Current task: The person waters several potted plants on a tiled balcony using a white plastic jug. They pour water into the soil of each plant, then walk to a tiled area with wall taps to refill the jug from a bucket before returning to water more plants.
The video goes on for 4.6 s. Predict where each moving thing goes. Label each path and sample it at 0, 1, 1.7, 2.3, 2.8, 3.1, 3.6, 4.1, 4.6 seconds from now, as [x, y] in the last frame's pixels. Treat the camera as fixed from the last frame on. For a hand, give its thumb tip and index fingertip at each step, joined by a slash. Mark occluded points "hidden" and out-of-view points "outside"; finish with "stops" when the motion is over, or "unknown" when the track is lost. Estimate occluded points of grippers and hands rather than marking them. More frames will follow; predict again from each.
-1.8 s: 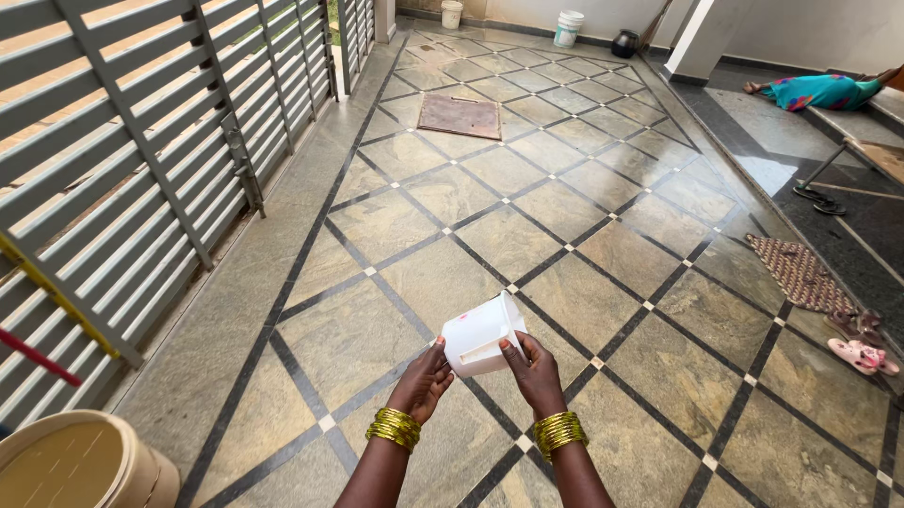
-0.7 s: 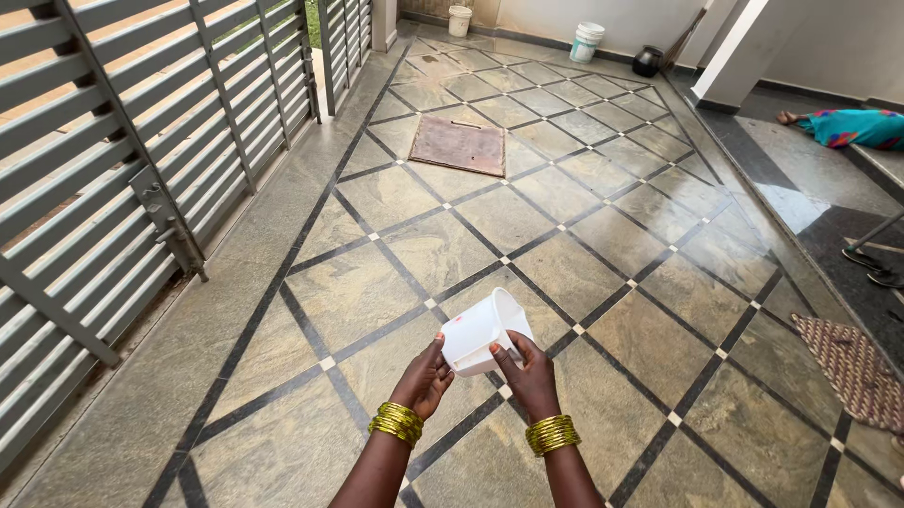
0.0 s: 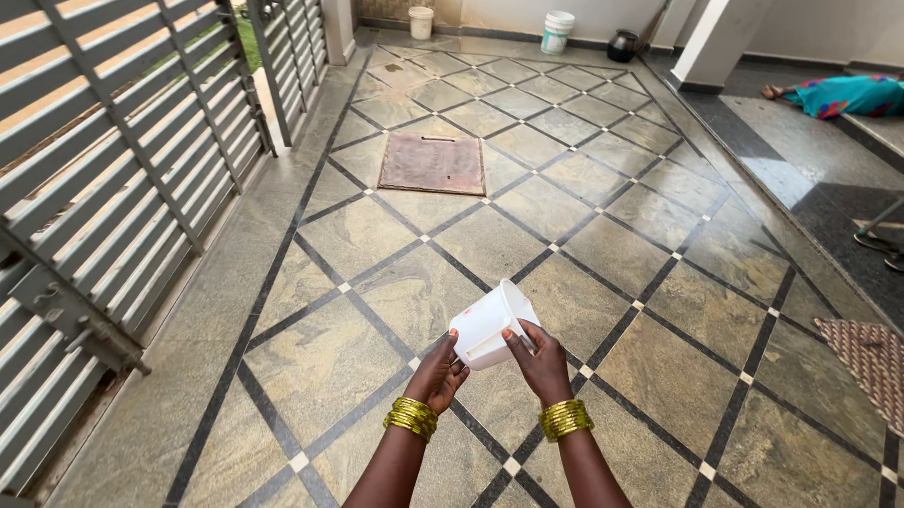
white plastic jug: [493, 325] [512, 192] [537, 145] [572, 102] [563, 82] [565, 77] [561, 63] [564, 48] [557, 33]
left hand: [453, 332]/[463, 336] [495, 196]/[487, 205] [523, 148]/[514, 161] [557, 103]/[549, 114] [550, 83]/[539, 97] [549, 77]/[543, 91] [543, 61]/[542, 73] [554, 46]/[548, 58] [551, 32]/[538, 46]
right hand: [504, 333]/[516, 322] [532, 185]/[531, 189] [552, 139]/[547, 142] [583, 99]/[582, 106] [573, 79]/[572, 83] [576, 72]/[574, 77] [571, 57]/[571, 63] [574, 43]/[573, 50] [567, 25]/[564, 32]

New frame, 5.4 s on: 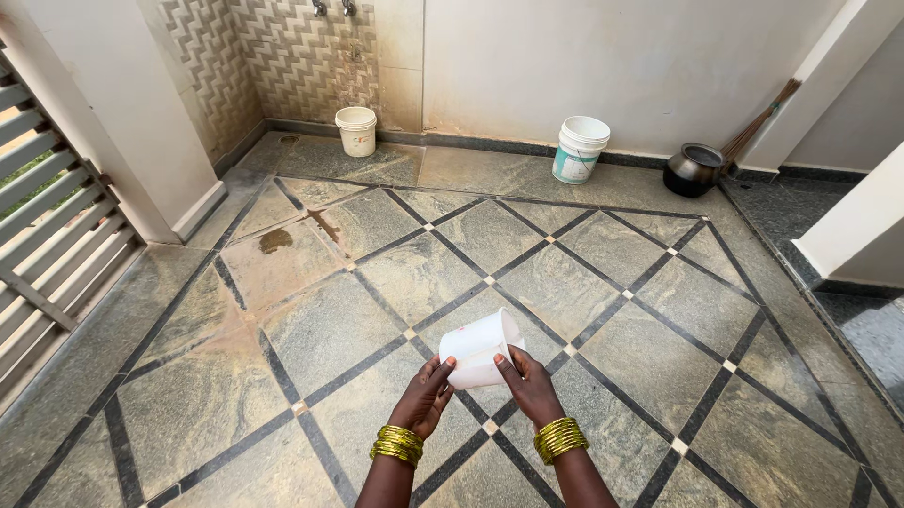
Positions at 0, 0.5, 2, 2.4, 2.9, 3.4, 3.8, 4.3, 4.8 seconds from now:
white plastic jug: [480, 349] [459, 262] [402, 108] [389, 83] [385, 64] [370, 46] [362, 47] [352, 34] [367, 57]
left hand: [450, 361]/[443, 357] [436, 273]/[426, 280] [387, 120]/[379, 131] [376, 94]/[368, 110] [371, 73]/[365, 88] [359, 58]/[356, 72] [352, 61]/[347, 77] [341, 45]/[337, 61] [355, 71]/[353, 81]
right hand: [496, 356]/[499, 347] [468, 258]/[469, 255] [409, 106]/[412, 107] [395, 80]/[398, 82] [387, 59]/[395, 63] [373, 41]/[378, 45] [363, 49]/[368, 42] [352, 34]/[356, 30] [364, 55]/[371, 53]

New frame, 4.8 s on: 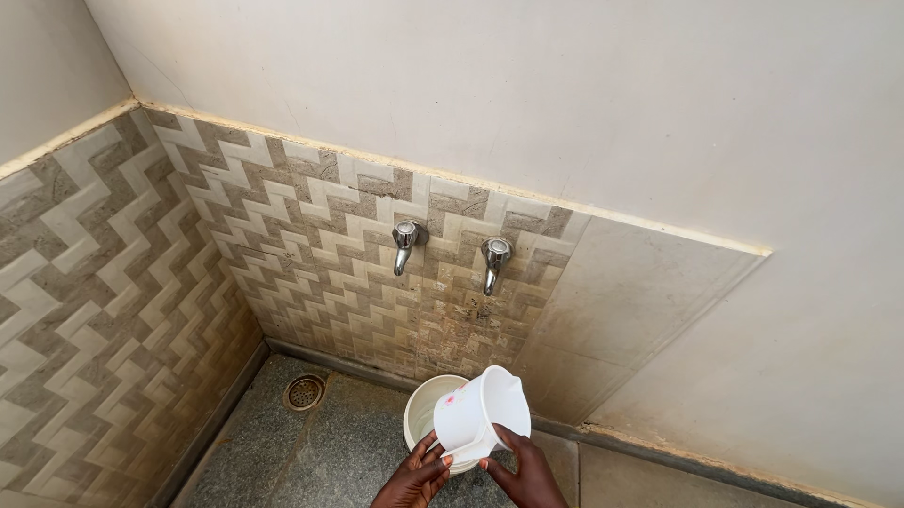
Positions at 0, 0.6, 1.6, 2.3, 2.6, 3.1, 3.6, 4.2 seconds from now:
white plastic jug: [480, 413] [456, 409] [462, 432] [464, 442] [463, 440] [469, 422] [471, 380] [480, 300]
left hand: [447, 457]/[436, 436] [434, 449]/[425, 439] [438, 471]/[424, 445] [430, 468]/[417, 438] [429, 467]/[417, 436] [447, 457]/[431, 456] [425, 416]/[445, 411] [420, 332]/[454, 332]
right hand: [481, 461]/[494, 426] [456, 447]/[466, 417] [458, 473]/[460, 450] [459, 470]/[452, 466] [469, 479]/[463, 464] [469, 478]/[475, 448] [458, 426]/[473, 391] [460, 351]/[481, 312]

